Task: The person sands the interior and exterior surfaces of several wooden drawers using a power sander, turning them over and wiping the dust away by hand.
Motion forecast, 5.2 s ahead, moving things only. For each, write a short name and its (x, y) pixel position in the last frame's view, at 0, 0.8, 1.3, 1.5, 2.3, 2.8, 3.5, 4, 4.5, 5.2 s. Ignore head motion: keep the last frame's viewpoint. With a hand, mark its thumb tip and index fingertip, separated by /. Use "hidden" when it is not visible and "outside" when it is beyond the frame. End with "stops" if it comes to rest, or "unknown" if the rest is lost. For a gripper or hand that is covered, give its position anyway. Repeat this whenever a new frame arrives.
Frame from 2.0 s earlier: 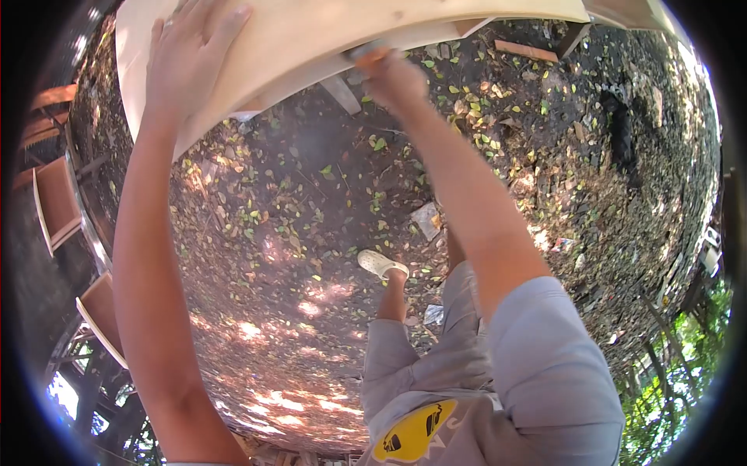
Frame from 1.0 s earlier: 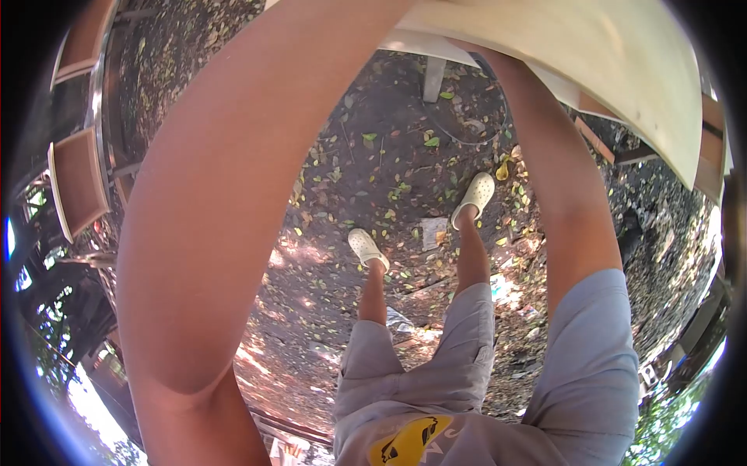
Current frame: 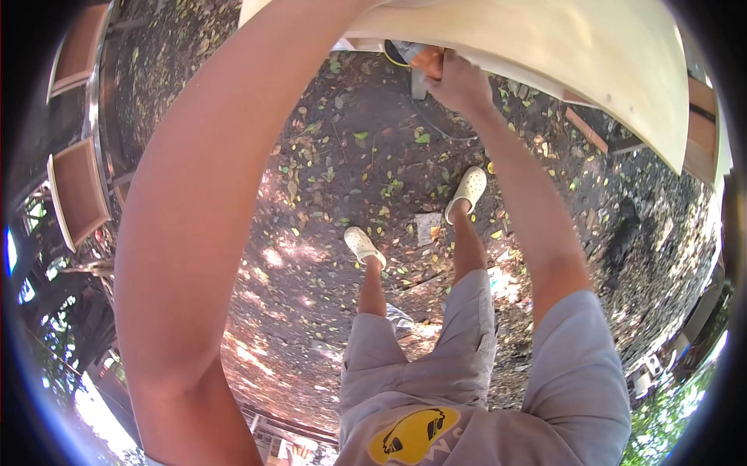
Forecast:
orange and grey power sander: (425, 59) (356, 101) (379, 88) (378, 85) (474, 197) (587, 303) (605, 338) (586, 343) (595, 354) (619, 370)
wooden drawer: (525, 47) (484, 35) (477, 30) (468, 27) (579, 27) outside outside outside outside (526, 17)
left hand: outside outside outside outside outside outside (611, 122)/(619, 50) (488, 45)/(522, 1) unknown
right hand: (434, 83)/(448, 62) (342, 96)/(349, 92) (367, 66)/(371, 63) (367, 54)/(368, 50) (471, 180)/(466, 186) (595, 292)/(590, 292) (617, 328)/(612, 329) (601, 337)/(597, 334) (608, 351)/(603, 348) (627, 361)/(624, 362)

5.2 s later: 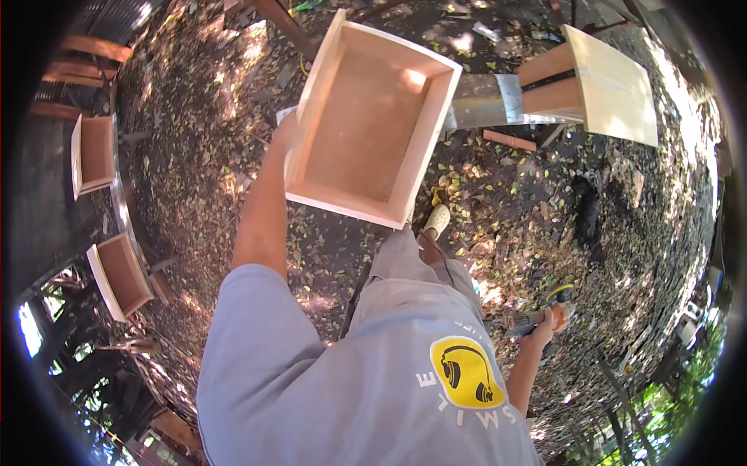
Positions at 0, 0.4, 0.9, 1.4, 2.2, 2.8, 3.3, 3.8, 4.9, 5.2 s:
orange and grey power sander: (545, 317) (451, 195) (357, 184) (368, 192) (379, 191) (398, 199) (391, 182) (563, 279) (604, 284) (613, 264)
wooden drawer: (371, 122) (366, 122) (364, 118) (366, 119) (349, 118) (350, 118) (360, 111) (361, 98) (364, 104) (379, 87)
left hand: (302, 124)/(303, 111) (306, 123)/(297, 114) (305, 126)/(297, 119) (305, 125)/(296, 118) (311, 128)/(310, 127) (310, 127)/(306, 117) (310, 121)/(299, 121) (292, 82)/(289, 79) (378, 168)/(374, 168) (445, 156)/(434, 160)
right hand: (549, 307)/(548, 309) (443, 206)/(451, 183) (347, 186)/(355, 183) (354, 196)/(359, 193) (369, 193)/(376, 198) (392, 200)/(394, 201) (382, 184)/(385, 185) (567, 268)/(565, 269) (610, 277)/(608, 278) (618, 257)/(614, 259)

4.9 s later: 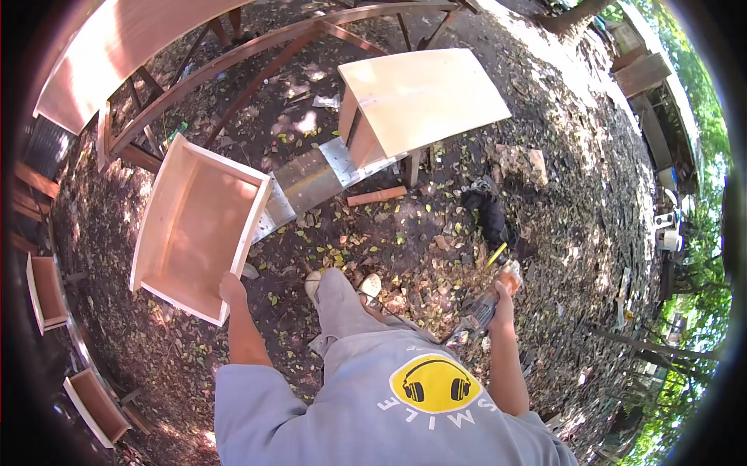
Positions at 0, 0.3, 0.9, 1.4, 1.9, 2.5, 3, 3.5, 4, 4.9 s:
orange and grey power sander: (494, 294) (498, 267) (507, 252) (519, 238) (518, 220) (433, 185) (408, 192) (473, 204) (478, 201) (466, 89)
wooden drawer: (201, 230) (203, 211) stops
wooden drawer: (418, 105) (418, 105) (416, 103) (421, 104) (402, 127) stops
left hand: (231, 278)/(230, 278) (270, 251)/(265, 257) (419, 138)/(423, 121) (453, 132)/(451, 105) (381, 136)/(371, 116) (377, 127)/(369, 119) (378, 128)/(372, 120) (374, 130)/(367, 122) (378, 128)/(371, 119) (377, 130)/(365, 120)
right hand: (498, 283)/(495, 286) (500, 257)/(497, 261) (508, 244)/(505, 248) (520, 231)/(516, 234) (517, 213)/(516, 217) (432, 201)/(445, 188) (406, 210)/(424, 194) (466, 207)/(479, 210) (473, 201)/(476, 206) (462, 89)/(464, 93)

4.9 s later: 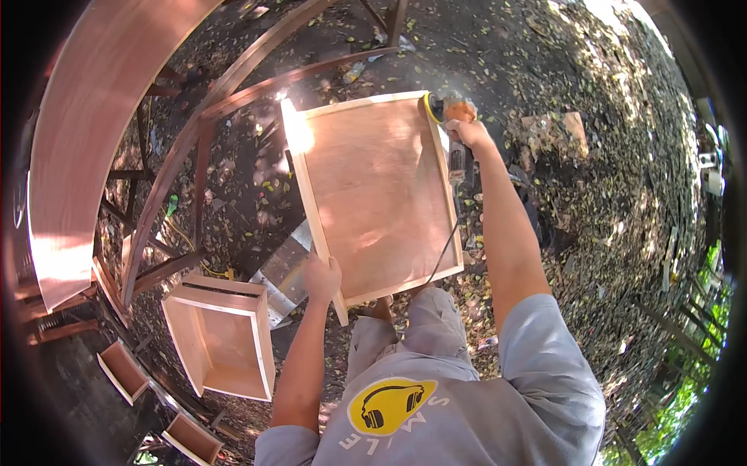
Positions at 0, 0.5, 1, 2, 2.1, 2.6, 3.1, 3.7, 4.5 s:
orange and grey power sander: (456, 125) (397, 108) (344, 112) (464, 232) (468, 258) (420, 326) (378, 324) (448, 288) (379, 296)
wooden drawer: (373, 198) (370, 200) (370, 199) (374, 208) (375, 213) stops
right hand: (449, 127)/(453, 132) (392, 122)/(412, 110) (344, 133)/(361, 115) (455, 248)/(475, 242) (458, 275)/(477, 270) (412, 342)/(430, 331) (384, 342)/(398, 318) (440, 307)/(460, 294) (382, 316)/(397, 295)

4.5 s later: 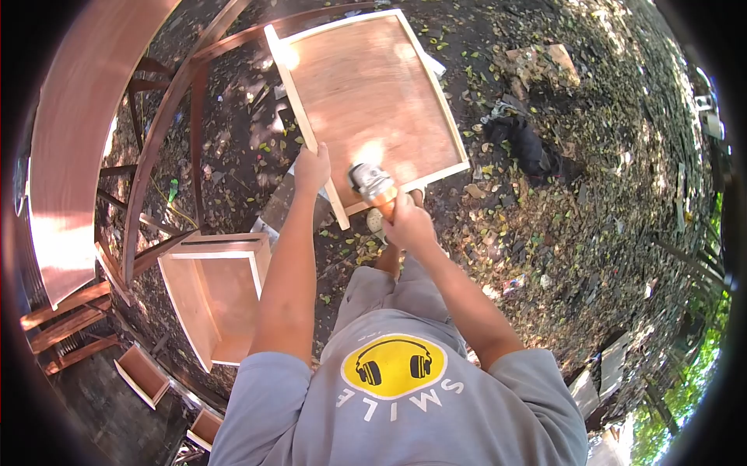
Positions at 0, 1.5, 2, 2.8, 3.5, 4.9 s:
orange and grey power sander: (381, 195) (340, 103) (369, 52) (374, 35) (441, 117) (570, 253)
wooden drawer: (368, 113) (364, 102) (356, 101) (360, 101) (354, 97) (371, 102)
left hand: (322, 143)/(313, 149) (314, 140)/(311, 149) (317, 143)/(311, 149) (316, 142)/(311, 146) (326, 145)/(308, 146) (302, 125)/(308, 134)
right hand: (387, 218)/(400, 191) (348, 126)/(362, 110) (368, 70)/(384, 53) (379, 53)/(392, 37) (440, 136)/(456, 114) (558, 232)/(559, 233)

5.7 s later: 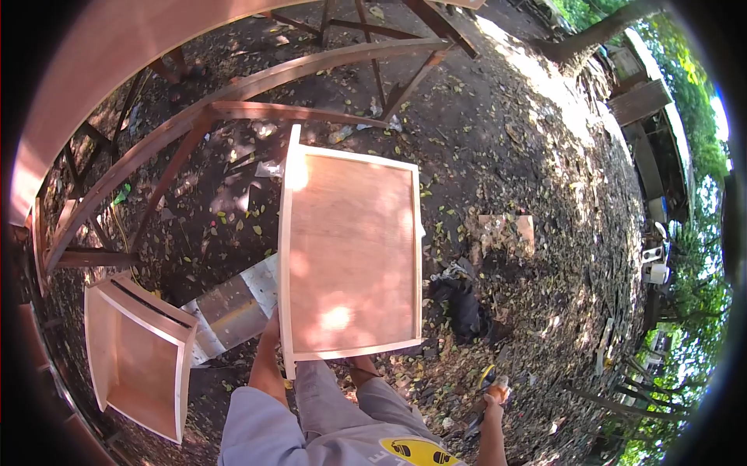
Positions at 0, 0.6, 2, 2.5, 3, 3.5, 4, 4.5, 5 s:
orange and grey power sander: (493, 396) (479, 401) (456, 419) (465, 413) (470, 413) (472, 384) (466, 382) (478, 381) (440, 267)
wooden drawer: (350, 250) (358, 240) (389, 244) (359, 235) (369, 252) (377, 268) (373, 284) (348, 271) (342, 260)
left hand: (276, 305)/(288, 310) (283, 302)/(296, 302) (317, 319)/(310, 330) (432, 331)/(436, 334) (322, 331)/(351, 310) (368, 346)/(387, 323) (301, 288)/(307, 252) (263, 274)/(273, 239) (270, 264)/(258, 258)
right hand: (486, 396)/(486, 397) (474, 400)/(474, 401) (455, 418)/(453, 418) (463, 412)/(461, 412) (470, 409)/(468, 409) (472, 381)/(472, 380) (464, 378)/(464, 378) (473, 379)/(474, 376) (429, 270)/(448, 265)

